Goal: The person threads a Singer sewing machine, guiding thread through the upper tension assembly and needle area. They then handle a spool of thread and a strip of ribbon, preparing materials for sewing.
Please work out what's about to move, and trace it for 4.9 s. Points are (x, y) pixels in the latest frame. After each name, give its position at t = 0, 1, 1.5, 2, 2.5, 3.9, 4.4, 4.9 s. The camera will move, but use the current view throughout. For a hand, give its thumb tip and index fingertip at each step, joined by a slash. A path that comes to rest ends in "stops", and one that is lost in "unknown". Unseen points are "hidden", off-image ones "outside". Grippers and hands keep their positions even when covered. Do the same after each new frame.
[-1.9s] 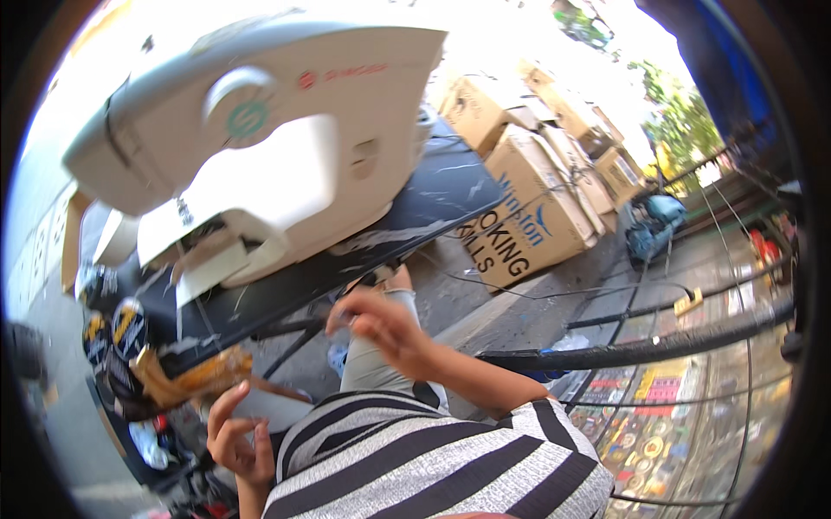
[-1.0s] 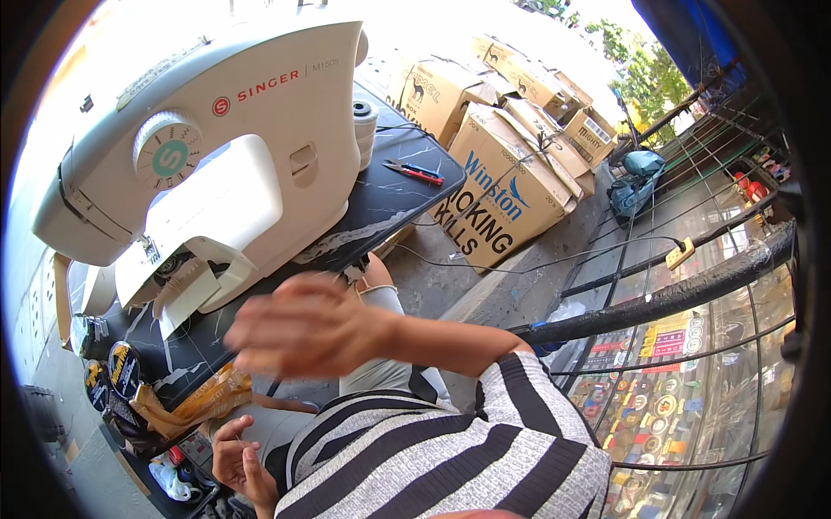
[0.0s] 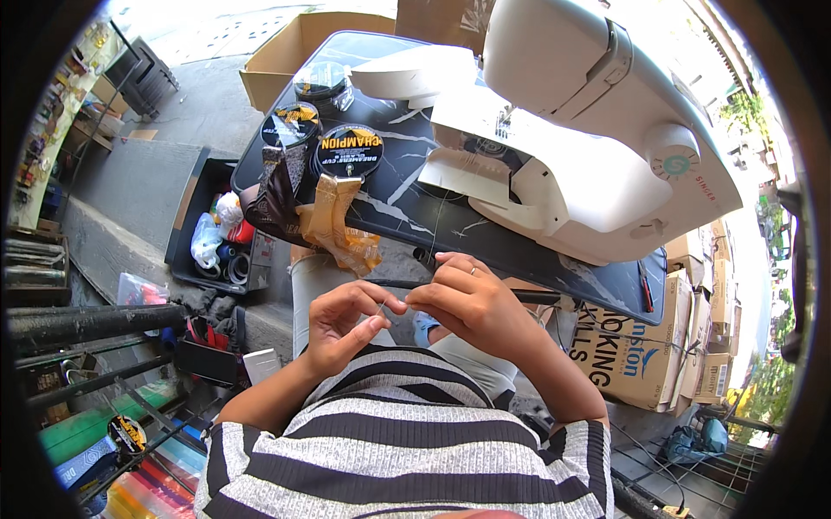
thin white thread strand: (435, 247) (432, 238) (483, 254) (471, 234) (466, 232) (509, 126) stops
left hand: (379, 321)/(381, 326) (423, 282)/(422, 231) (466, 289)/(488, 222) (463, 247)/(468, 236) (458, 234)/(461, 226) (477, 132)/(484, 121) (489, 132)/(495, 121) (492, 133)/(499, 119)
right hand: (418, 316)/(413, 299) (441, 261)/(440, 247) (484, 275)/(496, 269) (478, 247)/(474, 236) (476, 247)/(480, 234) (515, 139)/(522, 139) stops

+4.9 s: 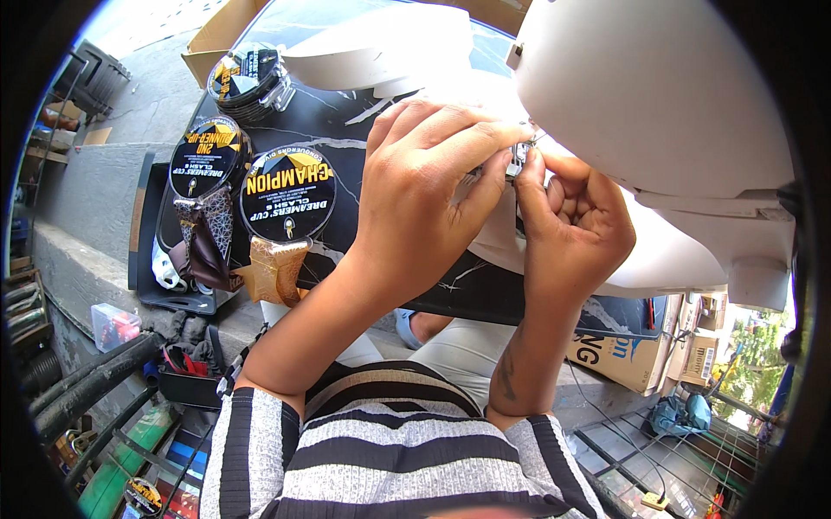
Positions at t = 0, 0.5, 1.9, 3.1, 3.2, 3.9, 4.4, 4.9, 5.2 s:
thin white thread strand: (534, 136) (533, 139) (515, 154) hidden hidden hidden hidden hidden hidden
left hand: (505, 157)/(516, 134) (505, 151)/(508, 137) (502, 171)/(489, 153) (504, 25)/(503, 24) (510, 17)/(510, 15) (544, 12)/(543, 9) outside (445, 57)/(443, 47) (449, 53)/(435, 40)
right hand: (531, 160)/(542, 159) (534, 157)/(544, 151) (527, 181)/(541, 153) (508, 227)/(545, 181) (488, 239)/(512, 199) (512, 266)/(519, 237) (456, 216)/(479, 190) (717, 354)/(714, 332) (745, 256)/(737, 228)

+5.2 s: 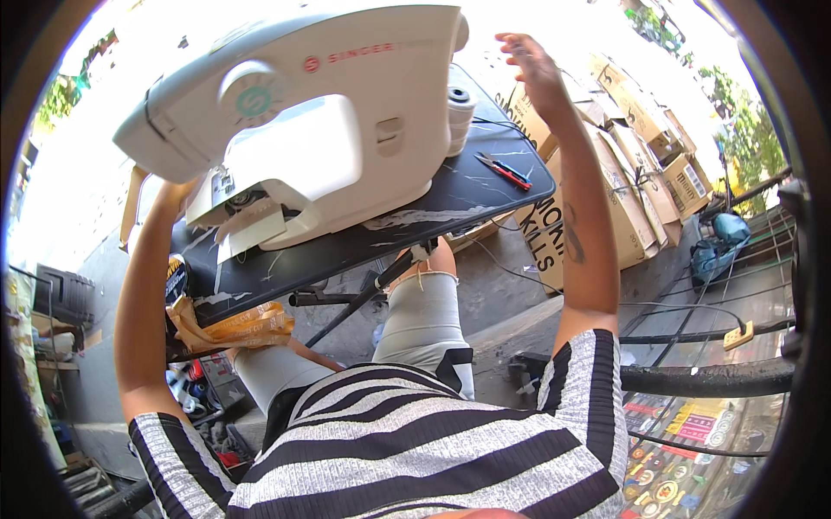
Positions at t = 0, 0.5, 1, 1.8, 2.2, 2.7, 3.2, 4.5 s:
white thread spool: (458, 119) (461, 123) (459, 88) (458, 93) (458, 93) hidden hidden hidden
left hand: (222, 157)/(218, 153) (211, 155)/(208, 162) (208, 169)/(208, 164) (194, 156)/(199, 147) (208, 133)/(213, 125) (220, 123)/(226, 118) (221, 114)/(228, 110) (208, 118)/(217, 117)
right hand: (507, 41)/(496, 36) (460, 123)/(460, 75) (461, 92)/(457, 60) (450, 1)/(430, 38) (462, 11)/(440, 39) (486, 7)/(464, 24) (484, 39)/(480, 3) (498, 0)/(472, 10)

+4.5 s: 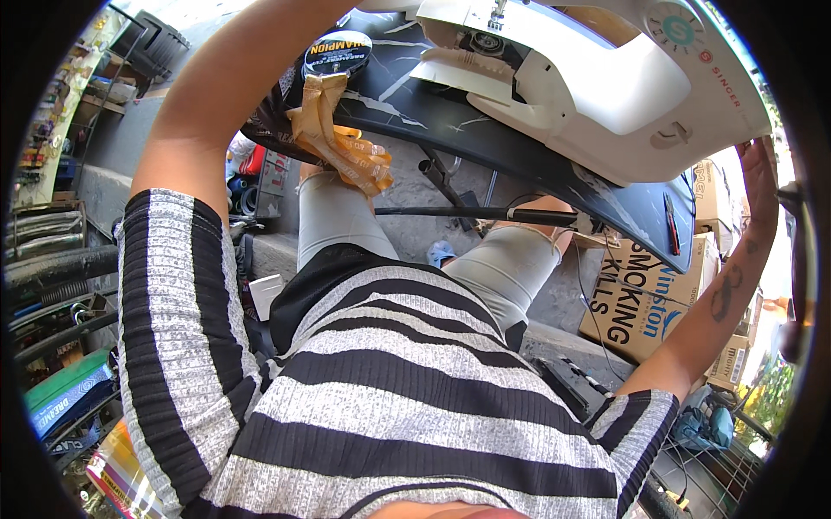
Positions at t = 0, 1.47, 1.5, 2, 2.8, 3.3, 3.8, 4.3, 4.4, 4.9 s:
red and blue thread snips: (671, 226) (559, 120) (548, 109) (541, 54) (406, 89) (554, 188) (589, 223) (600, 243) (633, 248) (671, 245)
left hand: outside (475, 14)/(458, 9) (475, 14)/(457, 10) (487, 10)/(474, 6) (472, 5)/(467, 3) outside (438, 31)/(462, 17) outside outside (447, 111)/outside
right hand: (765, 129)/(740, 107) (571, 137)/(582, 119) (533, 115)/(542, 98) (523, 45)/(543, 50) (378, 95)/(397, 78) (544, 189)/(557, 173) (589, 227)/(594, 217) (603, 251)/(609, 239) (632, 252)/(643, 240) (670, 239)/(677, 231)

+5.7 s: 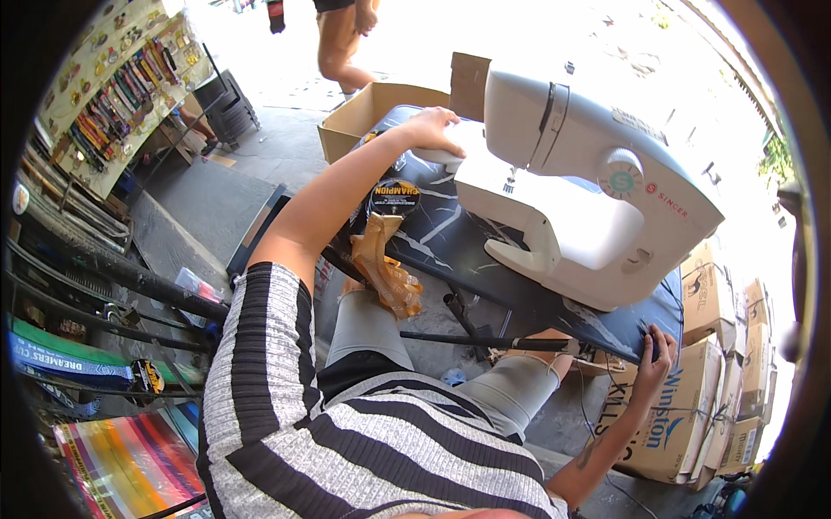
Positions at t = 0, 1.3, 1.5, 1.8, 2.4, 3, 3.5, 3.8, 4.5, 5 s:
white Singer sewing machine: (597, 201) (605, 208) (604, 206) (608, 208) (621, 198) stops
white sewing machine extension tray: (448, 143) (516, 211) (513, 210) (530, 206) (516, 206) stops
left hand: (462, 158)/(457, 120) (496, 249)/(452, 160) (501, 242)/(443, 173) (501, 251)/(443, 173) (474, 231)/(433, 174) (518, 267)/(482, 188) (597, 360)/(638, 340) (593, 395)/(630, 387) (728, 279)/(710, 236) (745, 216)/(731, 200)
right hand: (652, 338)/(655, 329) (626, 286)/(671, 277) (616, 283)/(665, 277) (612, 287)/(663, 284) (700, 233)/(708, 222) (702, 223)/(699, 217) (737, 225)/(731, 212) (731, 202)/(726, 185) (738, 196)/(734, 179) (686, 227)/(687, 224)

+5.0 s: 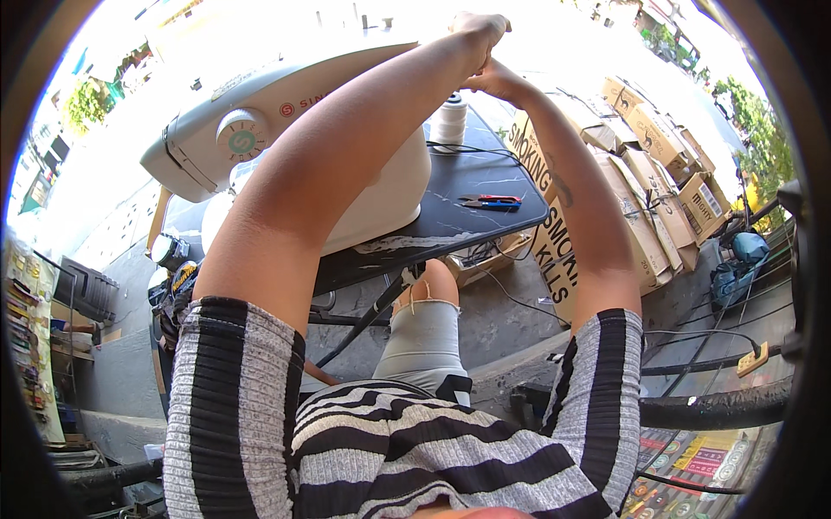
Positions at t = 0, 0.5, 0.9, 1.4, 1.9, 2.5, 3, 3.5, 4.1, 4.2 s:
left hand: (502, 24)/(483, 25) (549, 45)/(502, 21) (560, 194)/(556, 147) (302, 13)/(309, 5) (342, 35)/(344, 32) (349, 25)/(344, 26) (336, 28)/(348, 21) (312, 6)/outside (74, 349)/(65, 337) (89, 374)/(75, 367)
right hand: (445, 86)/(451, 83) (505, 62)/(497, 72) (571, 71)/(558, 75) outside (374, 27)/(389, 27) (373, 14)/(384, 18) (397, 16)/(403, 21) outside (241, 415)/(225, 410) (232, 475)/(207, 471)

